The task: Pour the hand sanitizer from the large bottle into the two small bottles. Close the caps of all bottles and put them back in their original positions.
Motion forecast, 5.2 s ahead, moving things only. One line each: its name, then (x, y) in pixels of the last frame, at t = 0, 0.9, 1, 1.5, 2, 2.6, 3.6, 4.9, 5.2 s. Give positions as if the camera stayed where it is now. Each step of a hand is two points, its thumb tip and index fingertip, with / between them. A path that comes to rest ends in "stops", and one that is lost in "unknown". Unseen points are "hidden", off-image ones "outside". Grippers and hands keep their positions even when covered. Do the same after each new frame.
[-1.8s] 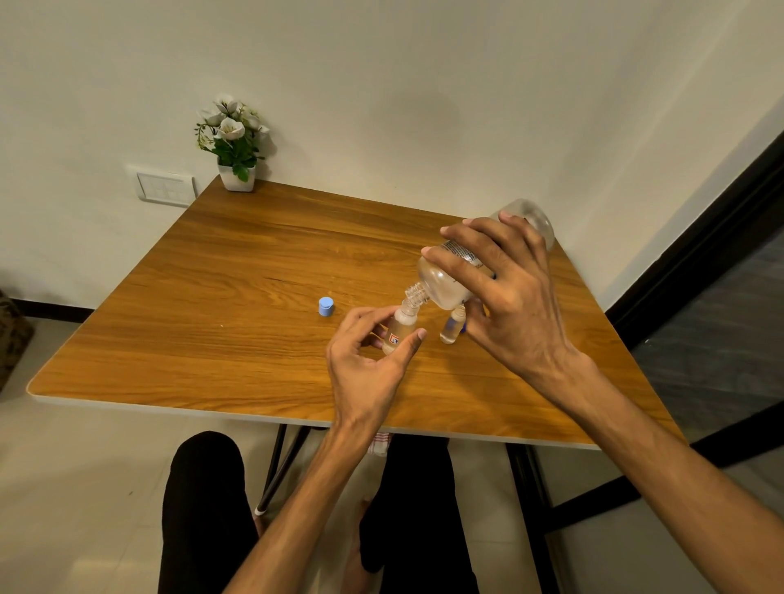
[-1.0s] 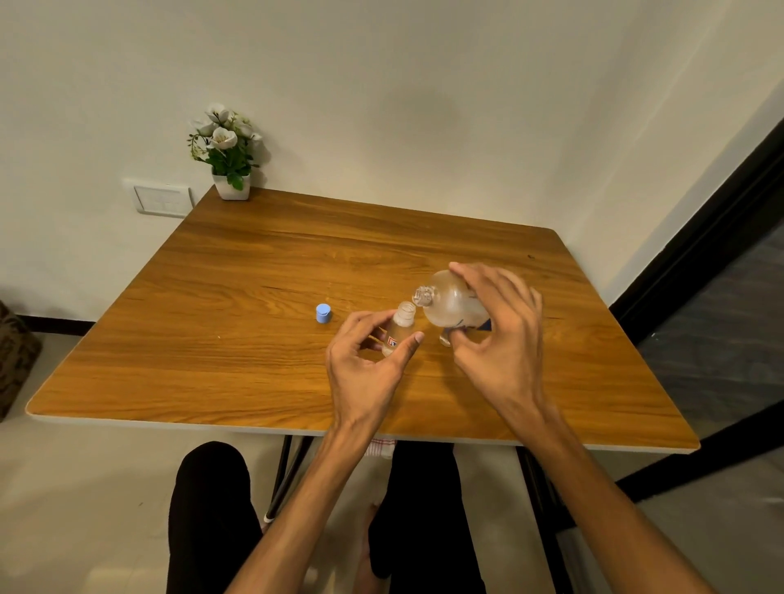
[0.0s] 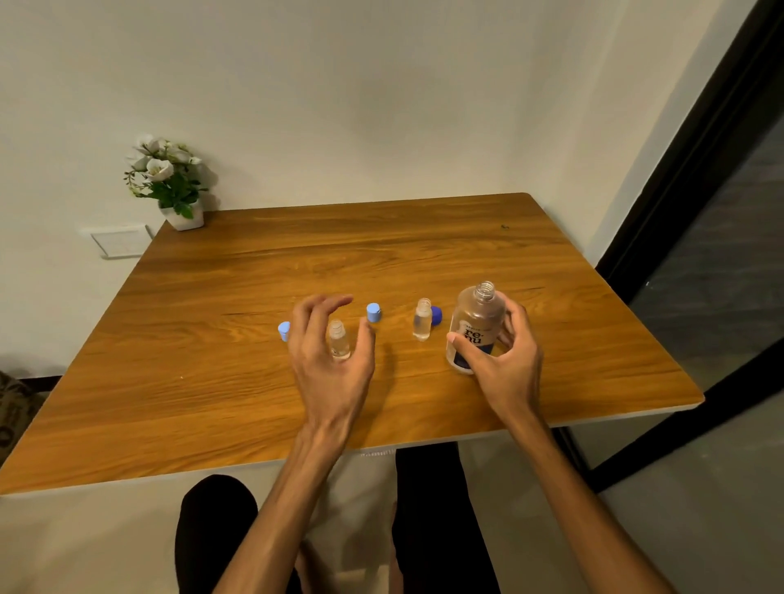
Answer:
large clear bottle with blue label: (473, 331) (501, 326) (502, 325) (510, 327) (513, 328) (510, 327) stops
dark blue cap: (436, 316) (466, 280) (470, 275) (525, 278) stops
left hand: (363, 321)/(349, 302) (453, 300)/(445, 286) (474, 280)/(465, 271) (534, 285)/(519, 278) (533, 287)/(528, 275) (534, 279)/(521, 267) (534, 283)/(519, 266) (395, 313)/(401, 281) (381, 299)/(373, 291)
right hand: (450, 338)/(491, 292) (478, 333)/(521, 289) (479, 332)/(522, 288) (487, 330)/(528, 288) (488, 334)/(533, 286) (488, 334)/(526, 288) (490, 336)/(523, 286) (427, 348)/(448, 319) (406, 327)/(437, 301)

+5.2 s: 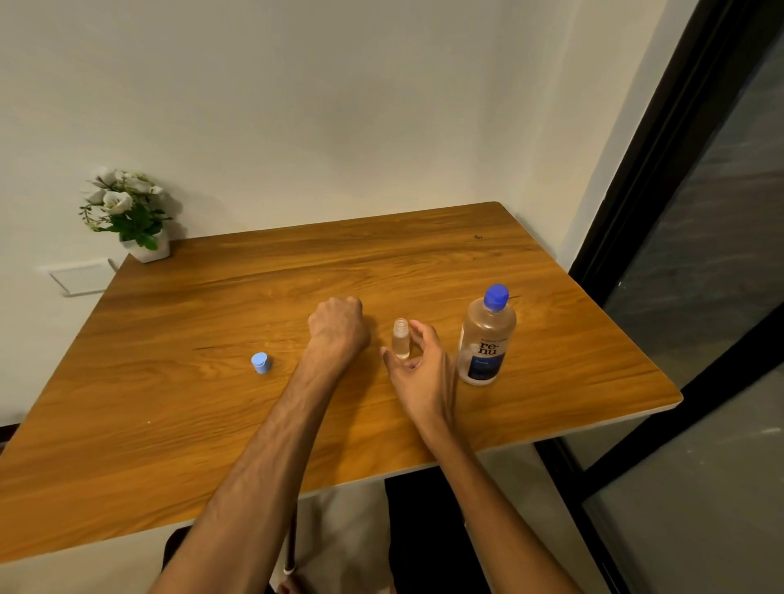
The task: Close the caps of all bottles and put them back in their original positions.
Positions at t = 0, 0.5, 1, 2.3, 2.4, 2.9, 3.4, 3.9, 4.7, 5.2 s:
small clear bottle: (401, 339) (400, 358) (406, 365) stops
small light blue cap: (261, 363) (261, 363) (261, 363) (261, 363) (261, 363) (259, 363) (307, 357) stops
left hand: (356, 321)/(348, 313) (400, 337)/(393, 336) (408, 345)/(393, 343) (391, 352)/(395, 320) (346, 344)/(358, 321) (273, 367)/(256, 353) (315, 360)/(306, 352) (311, 364)/(332, 344) (325, 372)/(313, 335) (399, 376)/(391, 359)
right hand: (383, 349)/(413, 320) (392, 366)/(404, 346) (393, 374)/(404, 353) (401, 379)/(425, 349) (403, 377)/(417, 361) (297, 390)/(321, 352) (303, 388)/(314, 361) (318, 386)/(317, 362) (315, 394)/(322, 359) (472, 372)/(482, 368)

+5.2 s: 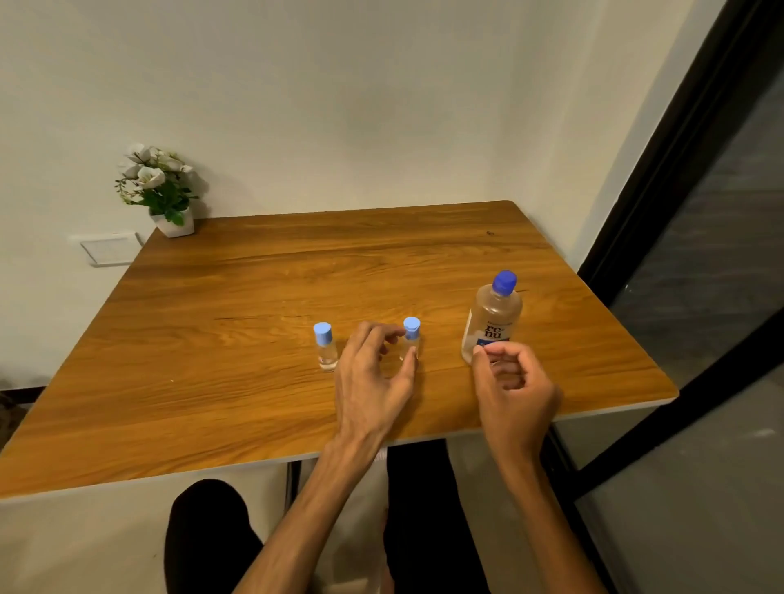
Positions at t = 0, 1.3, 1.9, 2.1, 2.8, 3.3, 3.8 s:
large clear bottle with blue label: (491, 322) (265, 191) (228, 194) stops
small clear bottle: (326, 352) (326, 352) (326, 352) (326, 352) (326, 352) (323, 336) (275, 217)
small clear bottle: (409, 344) (409, 344) (409, 344) (409, 344) (409, 344) (391, 329) (293, 216)
dark blue cap: (505, 283) (253, 148) (217, 160) stops
small light blue cap: (322, 332) (322, 332) (322, 332) (322, 332) (322, 332) (320, 320) (271, 201)
small light blue cap: (412, 327) (412, 327) (412, 327) (412, 327) (412, 327) (394, 312) (290, 202)
left hand: (409, 351)/(402, 334) (268, 182)/(245, 176) (233, 197)/(220, 202) (234, 203)/(213, 204) (348, 328)/(331, 302) (335, 335)/(321, 316) (278, 215)/(265, 205)
right hand: (477, 351)/(488, 348) (261, 200)/(271, 180) (231, 209)/(246, 188) (235, 208)/(259, 188) (398, 296)/(408, 274) (375, 338)/(386, 316) (286, 218)/(291, 220)

